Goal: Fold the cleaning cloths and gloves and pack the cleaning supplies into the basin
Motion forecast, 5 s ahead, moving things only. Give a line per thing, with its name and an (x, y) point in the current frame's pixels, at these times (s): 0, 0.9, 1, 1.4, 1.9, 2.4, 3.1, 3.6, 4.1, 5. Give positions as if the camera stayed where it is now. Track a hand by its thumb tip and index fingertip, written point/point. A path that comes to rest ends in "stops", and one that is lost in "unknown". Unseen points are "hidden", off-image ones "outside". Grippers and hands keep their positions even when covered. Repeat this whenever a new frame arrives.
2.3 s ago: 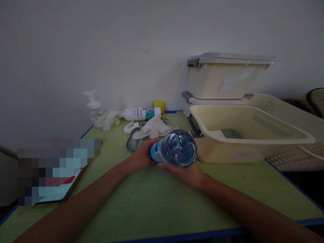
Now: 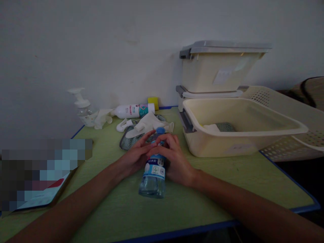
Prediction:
blue dish soap bottle: (155, 165) (153, 149) (153, 150) (153, 149) (153, 150) (153, 151) (150, 142) (150, 142) (150, 146) (150, 147)
left hand: (158, 143)/(156, 131) (149, 130)/(148, 122) (148, 129)/(148, 121) (145, 129)/(154, 132) (144, 131)/(153, 133) (144, 132)/(153, 133) (142, 127)/(147, 128) (136, 121)/(147, 123) (142, 127)/(140, 126) (133, 125)/(140, 127)
right hand: (154, 162)/(148, 156) (149, 167)/(152, 128) (149, 170)/(154, 127) (152, 173)/(152, 127) (150, 171)/(155, 128) (148, 171)/(154, 128) (149, 165)/(154, 133) (151, 157)/(152, 134) (151, 156)/(151, 135) (149, 159)/(150, 142)

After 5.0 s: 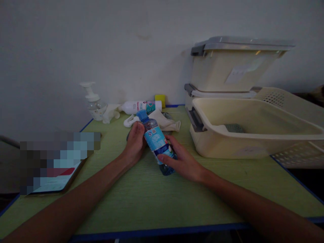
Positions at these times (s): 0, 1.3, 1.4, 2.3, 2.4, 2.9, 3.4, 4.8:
left hand: (143, 121)/(148, 123) (154, 126)/(151, 125) (154, 125)/(152, 124) (160, 135)/(158, 124) (161, 137)/(156, 126) (161, 135)/(158, 124) (157, 131)/(157, 127) (154, 123)/(158, 124)
right hand: (157, 156)/(157, 139) (160, 153)/(161, 139) (159, 154)/(161, 138) (158, 160)/(162, 134) (158, 160)/(162, 134) (158, 161)/(163, 130) (155, 168)/(162, 128) (158, 162)/(164, 127)

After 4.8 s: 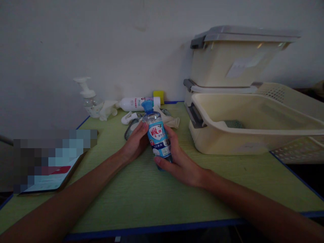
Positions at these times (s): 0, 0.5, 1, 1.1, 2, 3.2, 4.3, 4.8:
blue dish soap bottle: (157, 136) (159, 137) (162, 140) (164, 141) (167, 133) (165, 130) (243, 85) (245, 82)
left hand: (152, 119)/(157, 120) (153, 120)/(157, 120) (155, 125)/(162, 125) (156, 124)/(165, 126) (175, 146)/(165, 126) (170, 146)/(166, 132) (243, 98)/(231, 92) (268, 89)/(248, 89)
right hand: (156, 159)/(163, 123) (154, 161)/(163, 122) (154, 158)/(158, 131) (154, 157)/(157, 135) (170, 132)/(165, 130) (164, 139)/(160, 129) (150, 154)/(151, 147) unknown

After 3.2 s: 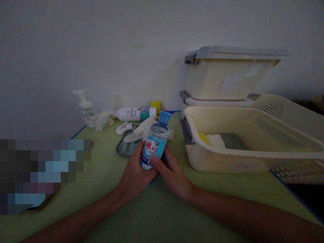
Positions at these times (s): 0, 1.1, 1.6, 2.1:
blue dish soap bottle: (154, 145) (232, 103) (234, 100) (228, 107)
left hand: (160, 162)/(156, 146) (231, 117)/(220, 109) (257, 108)/(238, 106) (251, 104)/(228, 107)
right hand: (151, 156)/(150, 144) (139, 170)/(142, 160) unknown

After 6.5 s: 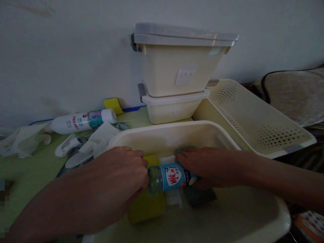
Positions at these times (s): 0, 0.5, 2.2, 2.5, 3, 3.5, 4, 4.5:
right hand: (198, 187)/(181, 166) (197, 191)/(181, 168) (201, 194)/(187, 170) (200, 189)/(189, 171) (199, 187)/(189, 170) (199, 187)/(187, 170) (200, 187)/(184, 169) (200, 189)/(181, 170)

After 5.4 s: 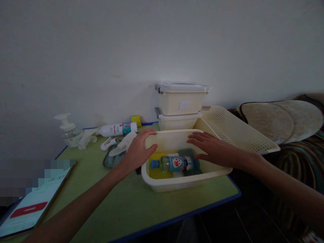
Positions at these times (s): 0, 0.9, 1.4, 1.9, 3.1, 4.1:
white lid with gray handle: (184, 86) (184, 86) (184, 86) (186, 86) (193, 79) (184, 140)
left hand: (155, 143)/(157, 134) (152, 143)/(154, 131) (154, 123)/(147, 108) (169, 89)/(162, 81) (166, 88)/(163, 73) unknown

